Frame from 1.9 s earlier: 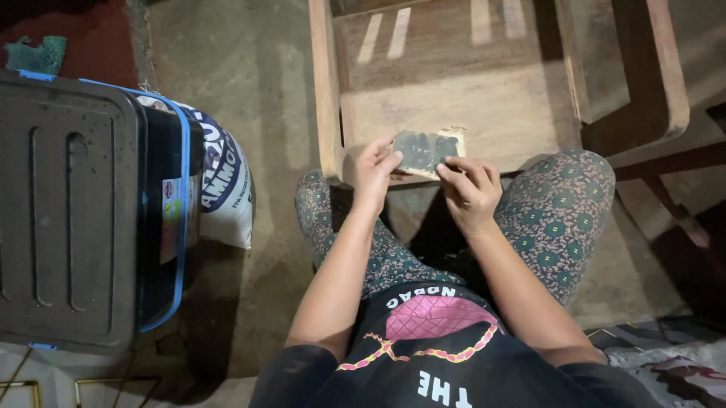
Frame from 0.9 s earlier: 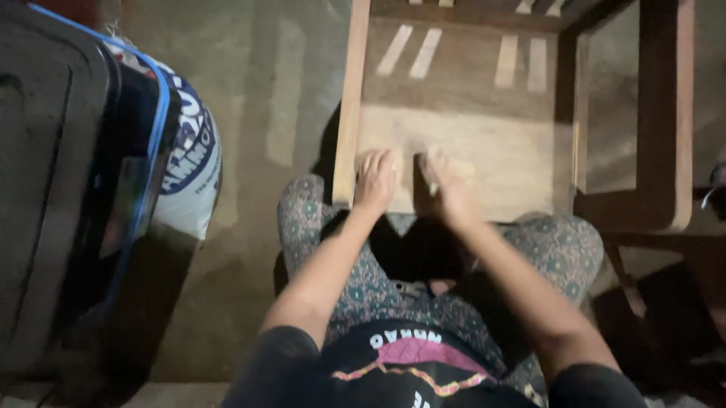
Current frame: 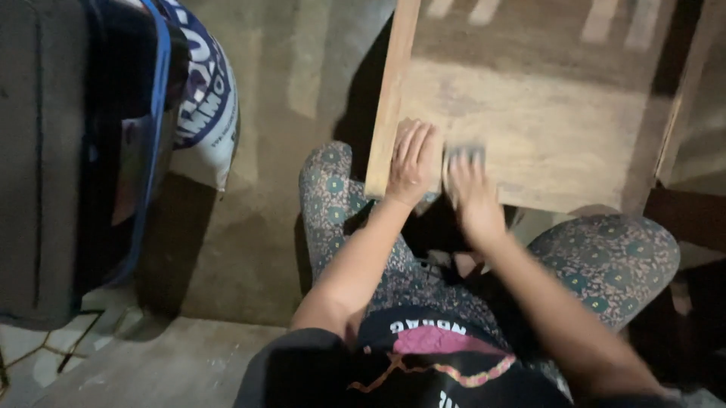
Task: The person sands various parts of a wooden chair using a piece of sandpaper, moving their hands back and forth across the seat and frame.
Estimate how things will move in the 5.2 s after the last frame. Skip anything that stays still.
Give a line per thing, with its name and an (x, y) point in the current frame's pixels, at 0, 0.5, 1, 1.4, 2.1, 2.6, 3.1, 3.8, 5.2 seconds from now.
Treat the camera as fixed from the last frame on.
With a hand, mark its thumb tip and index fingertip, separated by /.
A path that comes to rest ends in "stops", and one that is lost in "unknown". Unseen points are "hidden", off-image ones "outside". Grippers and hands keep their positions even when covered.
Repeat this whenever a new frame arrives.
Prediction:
folded gray sandpaper: (464, 167) (458, 186) (454, 137) (494, 71) (504, 177) (513, 141) (510, 75) (464, 119) (468, 164)
left hand: (428, 147)/(435, 130) (426, 148)/(435, 123) (430, 150)/(440, 123) (430, 147)/(437, 125) (435, 147)/(439, 130) (440, 146)/(441, 130) (429, 147)/(439, 126) (435, 142)/(441, 124) (435, 144)/(441, 117)
right hand: (464, 190)/(456, 159) (458, 217)/(445, 186) (442, 163)/(435, 135) (477, 106)/(482, 67) (487, 207)/(494, 176) (487, 166)/(506, 132) (481, 95)/(500, 63) (450, 150)/(451, 111) (455, 200)/(455, 163)

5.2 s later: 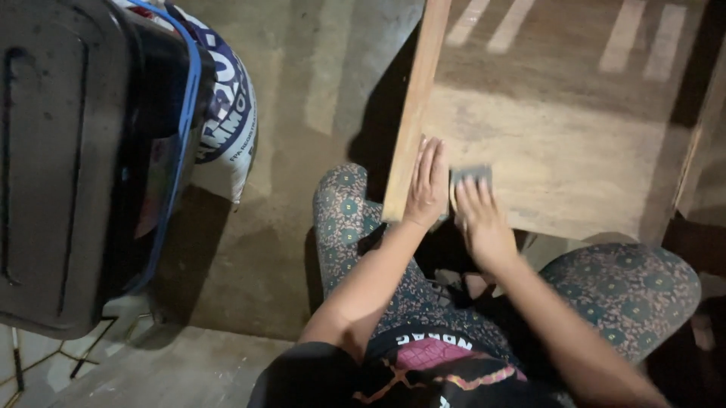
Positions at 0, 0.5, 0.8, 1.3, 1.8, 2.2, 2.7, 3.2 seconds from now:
folded gray sandpaper: (471, 187) (472, 161) (461, 162) (446, 164) (434, 187) (441, 125) (443, 95) hidden
left hand: (438, 168)/(444, 143) (443, 171)/(449, 149) (506, 167)/(523, 141) (473, 89)/(490, 38) (443, 84)/(485, 34) (434, 87)/(492, 33) (439, 88)/(484, 42) (424, 86)/(486, 42)
right hand: (457, 222)/(458, 187) (453, 186)/(457, 155) (459, 184)/(466, 150) (434, 191)/(433, 158) (424, 216)/(422, 182) (417, 156)/(421, 122) (412, 127)/(419, 84) (412, 143)/(412, 110)

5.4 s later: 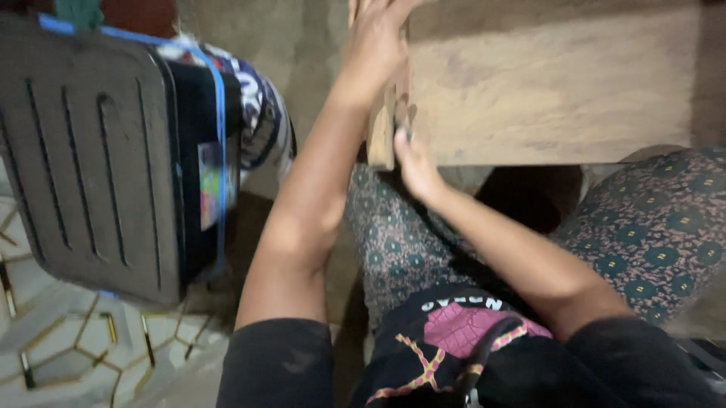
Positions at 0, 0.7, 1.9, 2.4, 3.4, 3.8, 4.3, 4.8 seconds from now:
folded gray sandpaper: (402, 122) (397, 120) (394, 88) (395, 72) (399, 144) (399, 159) (401, 142) (402, 152)
left hand: (391, 22)/outside (384, 41)/(340, 8) (367, 38)/(380, 53) (365, 40)/(377, 52) (367, 38)/(378, 45) (366, 35)/(373, 33) (367, 39)/(380, 50) (368, 36)/(378, 37)
right hand: (401, 131)/(391, 111) (394, 133)/(392, 100) (397, 95)/(377, 76) (391, 78)/(385, 43) (398, 161)/(400, 129) (397, 176)/(401, 142) (405, 166)/(399, 132) (415, 181)/(406, 137)

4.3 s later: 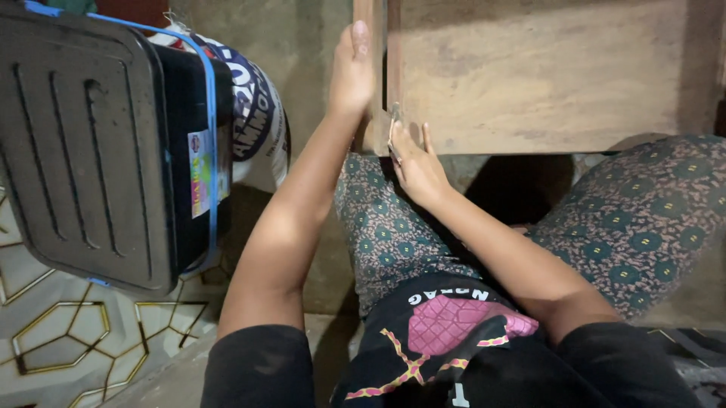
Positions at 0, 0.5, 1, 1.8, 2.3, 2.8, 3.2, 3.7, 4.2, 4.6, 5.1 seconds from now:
folded gray sandpaper: (394, 133) (395, 144) (395, 149) (392, 135) (390, 125) (387, 137) (386, 148) (385, 152) (389, 129) (393, 132) (393, 138)
left hand: (357, 25)/(372, 39) (358, 23)/(370, 25) (359, 24)/(374, 42) (361, 25)/(371, 27) (361, 29)/(372, 23) (358, 25)/(372, 32) (358, 23)/(371, 31) (356, 27)/(364, 25) stops
right hand: (397, 157)/(391, 123) (408, 173)/(399, 128) (405, 168)/(396, 130) (401, 153)/(392, 113) (405, 148)/(390, 94) (408, 169)/(387, 109) (409, 179)/(387, 116) (402, 191)/(388, 136) (394, 108)/(391, 97) (405, 155)/(395, 108) (401, 154)/(398, 111)

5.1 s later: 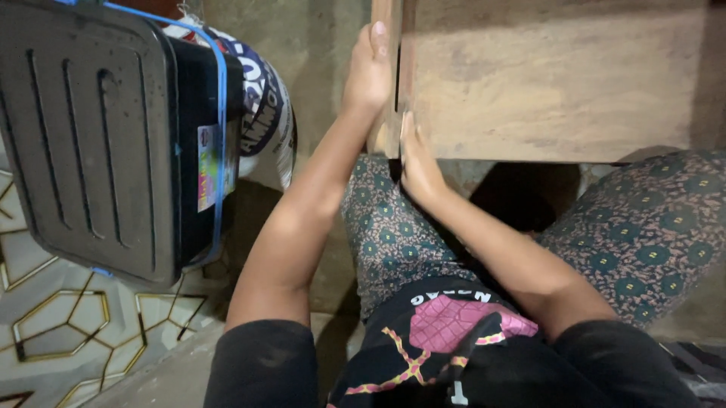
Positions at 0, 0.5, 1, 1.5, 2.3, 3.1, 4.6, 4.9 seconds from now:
folded gray sandpaper: (403, 139) (404, 161) (404, 148) (399, 142) (396, 151) (395, 155) (397, 149) (396, 158)
right hand: (410, 155)/(409, 112) (410, 190)/(403, 143) (406, 184)/(411, 129) (404, 176)/(408, 121) (402, 187)/(405, 130) (404, 192)/(403, 131) (395, 178)/(406, 122) (395, 196)/(405, 141)

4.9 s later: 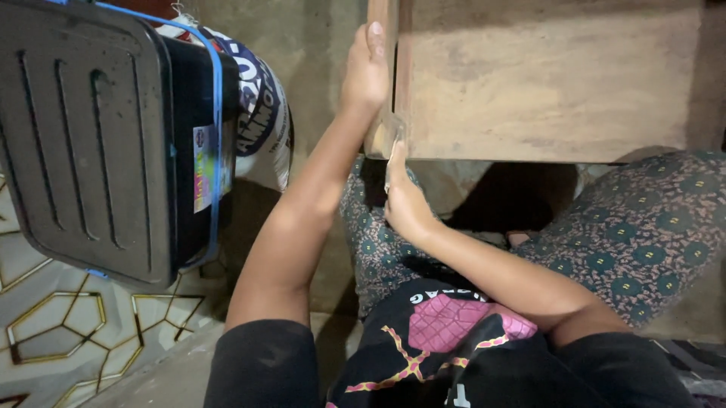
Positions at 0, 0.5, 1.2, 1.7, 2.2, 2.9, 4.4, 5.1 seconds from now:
folded gray sandpaper: (394, 159) (392, 117) (387, 160) (387, 130) (393, 134) (395, 164) (473, 180) (505, 105)
left hand: (371, 23)/(377, 27) (374, 27)/(375, 21) (371, 30)/(381, 33) (368, 29)/(379, 38) (368, 30)/(376, 26) (370, 26)/(369, 20) (452, 117)/(443, 94) (467, 115)/(476, 110)
right hand: (393, 197)/(403, 142) (401, 150)/(396, 95) (398, 192)/(389, 138) (388, 156)/(387, 111) (394, 138)/(400, 105) (403, 198)/(398, 144) (476, 202)/(465, 174) (537, 108)/(534, 101)

